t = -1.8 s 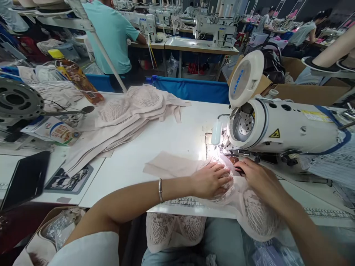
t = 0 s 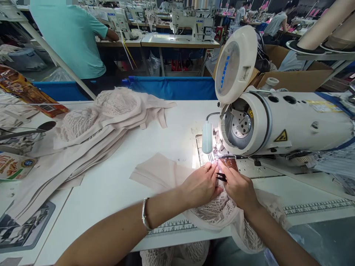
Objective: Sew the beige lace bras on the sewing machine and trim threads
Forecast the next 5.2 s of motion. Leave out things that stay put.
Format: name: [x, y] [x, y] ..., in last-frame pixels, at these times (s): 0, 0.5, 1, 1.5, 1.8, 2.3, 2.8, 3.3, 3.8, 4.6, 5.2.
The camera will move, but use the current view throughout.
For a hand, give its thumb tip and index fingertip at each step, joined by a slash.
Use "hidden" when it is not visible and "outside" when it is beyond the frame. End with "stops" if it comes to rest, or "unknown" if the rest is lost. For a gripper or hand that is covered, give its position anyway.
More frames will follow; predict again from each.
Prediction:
beige lace bra: [229, 205] [229, 205] [229, 207] [229, 207] [229, 207] [228, 206] [228, 204] [227, 202] [224, 191] [224, 190] [222, 185]
black thread snips: [221, 177] [221, 176] [221, 175] [221, 175] [221, 174] [221, 173] [222, 171] [223, 172] [223, 170] [231, 180] [229, 175]
left hand: [224, 187]/[219, 169] [224, 188]/[218, 169] [222, 188]/[218, 169] [222, 187]/[219, 164] [222, 185]/[218, 162] [221, 185]/[218, 162] [221, 183]/[218, 168] [215, 181]/[216, 178] [219, 182]/[211, 171] [223, 187]/[214, 184] [222, 184]/[212, 177]
right hand: [230, 174]/[217, 161] [231, 174]/[217, 161] [227, 172]/[217, 162] [230, 174]/[218, 161] [230, 173]/[217, 160] [230, 173]/[217, 159] [229, 170]/[221, 162] [232, 172]/[217, 162] [233, 169]/[219, 163] [238, 181]/[218, 162] [232, 173]/[216, 160]

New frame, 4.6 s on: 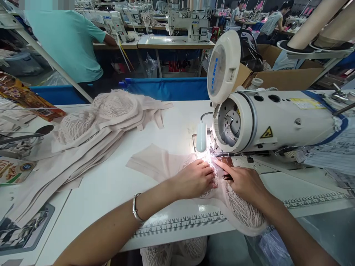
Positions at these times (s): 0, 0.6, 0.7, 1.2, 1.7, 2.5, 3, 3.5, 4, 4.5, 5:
beige lace bra: [220, 188] [218, 183] [218, 182] [218, 179] [219, 181] [219, 175] [218, 174] [215, 168] [214, 165] [215, 165] [217, 167]
black thread snips: [227, 177] [225, 173] [225, 172] [226, 170] [235, 175] [230, 170] [231, 174] [230, 172] [230, 169] [229, 161] [234, 161]
left hand: [218, 184]/[211, 182] [218, 182]/[208, 175] [218, 182]/[207, 175] [218, 183]/[209, 170] [216, 179]/[210, 172] [217, 181]/[212, 167] [217, 180]/[211, 165] [210, 172]/[210, 161] [202, 162]/[208, 163] [209, 167]/[209, 164] [209, 174]/[214, 164]
right hand: [234, 178]/[214, 161] [228, 171]/[213, 159] [228, 170]/[212, 159] [226, 168]/[213, 162] [234, 172]/[231, 169] [236, 167]/[219, 160] [238, 168]/[217, 164] unknown

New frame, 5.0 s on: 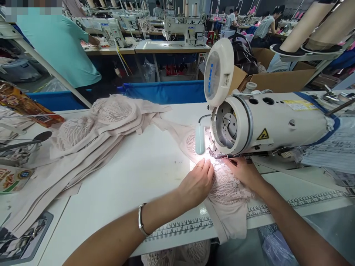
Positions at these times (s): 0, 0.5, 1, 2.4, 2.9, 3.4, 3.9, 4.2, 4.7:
beige lace bra: [216, 168] [214, 169] [211, 170] [205, 170] [199, 167] [199, 166] [196, 162] [193, 158] [191, 156]
black thread snips: [233, 162] [229, 173] [227, 172] [229, 178] stops
left hand: [209, 176]/[214, 166] [207, 175]/[214, 166] [204, 168]/[213, 163] [213, 173]/[211, 172] [206, 165]/[206, 170] [205, 166]/[206, 169] [203, 166]/[208, 166] [202, 166]/[207, 169] [208, 170]/[208, 172]
right hand: [225, 160]/[224, 161] [234, 170]/[214, 161] [231, 171]/[213, 160] [234, 169]/[216, 168] [229, 168]/[214, 167] stops

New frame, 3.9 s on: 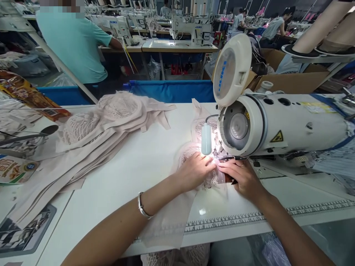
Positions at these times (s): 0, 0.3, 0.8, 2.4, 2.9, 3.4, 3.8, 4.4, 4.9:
beige lace bra: [200, 163] [197, 158] [195, 157] [189, 137] [189, 136] [193, 166] [197, 231] outside outside
black thread snips: [234, 182] [233, 182] [233, 182] hidden hidden [226, 188] [220, 219] outside outside
left hand: [207, 166]/[212, 167] [206, 167]/[210, 170] [212, 172]/[212, 173] [194, 152]/[207, 153] [197, 151]/[209, 152] [173, 172]/[177, 174] [188, 221]/[192, 213] outside outside

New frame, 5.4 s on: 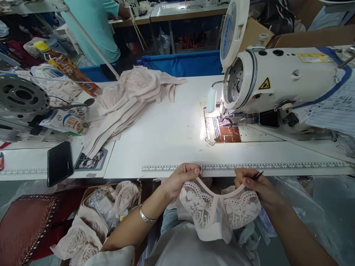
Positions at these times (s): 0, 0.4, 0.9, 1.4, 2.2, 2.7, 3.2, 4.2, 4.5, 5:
beige lace bra: [219, 210] [218, 211] [215, 214] [242, 221] [220, 201] [220, 194] [221, 193] [229, 204] [229, 201] [230, 201]
black thread snips: [257, 176] [256, 177] [257, 216] [258, 210] [245, 211] [263, 209] [270, 207] [252, 203] [256, 205] [258, 201]
left hand: [202, 170]/[190, 179] [202, 172]/[188, 179] [230, 176]/[211, 177] [235, 205]/[238, 197] [218, 190]/[213, 190] [208, 187]/[203, 186] [203, 181]/[201, 182] [231, 199]/[222, 204] [228, 195]/[219, 201] [228, 194]/[216, 201]
right hand: [243, 178]/[249, 188] [243, 180]/[248, 188] [238, 219]/[246, 226] [237, 200]/[237, 212] [241, 198]/[233, 201] [249, 197]/[246, 202] [252, 193]/[257, 203] [231, 200]/[237, 197] [239, 196]/[240, 201] [241, 191]/[244, 199]

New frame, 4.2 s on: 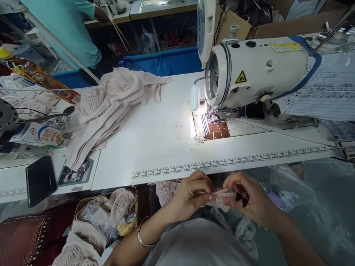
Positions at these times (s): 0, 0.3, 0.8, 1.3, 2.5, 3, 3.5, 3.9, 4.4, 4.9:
black thread snips: [242, 197] [245, 199] [247, 195] [241, 200] [243, 192] [244, 189] [239, 187] [236, 185] [235, 187] [301, 212]
left hand: [219, 196]/[213, 202] [217, 193]/[210, 200] [217, 192]/[206, 200] [222, 193]/[222, 196] [223, 186]/[222, 190] [223, 184]/[222, 190] [224, 183]/[221, 190] [224, 183]/[221, 192] [223, 185]/[215, 184] [187, 193]/[190, 193]
right hand: [222, 197]/[228, 193] [229, 192]/[230, 197] [230, 187]/[234, 194] [225, 190]/[226, 189] [223, 182]/[227, 192] [227, 181]/[224, 187] [222, 180]/[220, 189] [220, 179]/[221, 183] [217, 184]/[222, 188] [266, 194]/[259, 196]

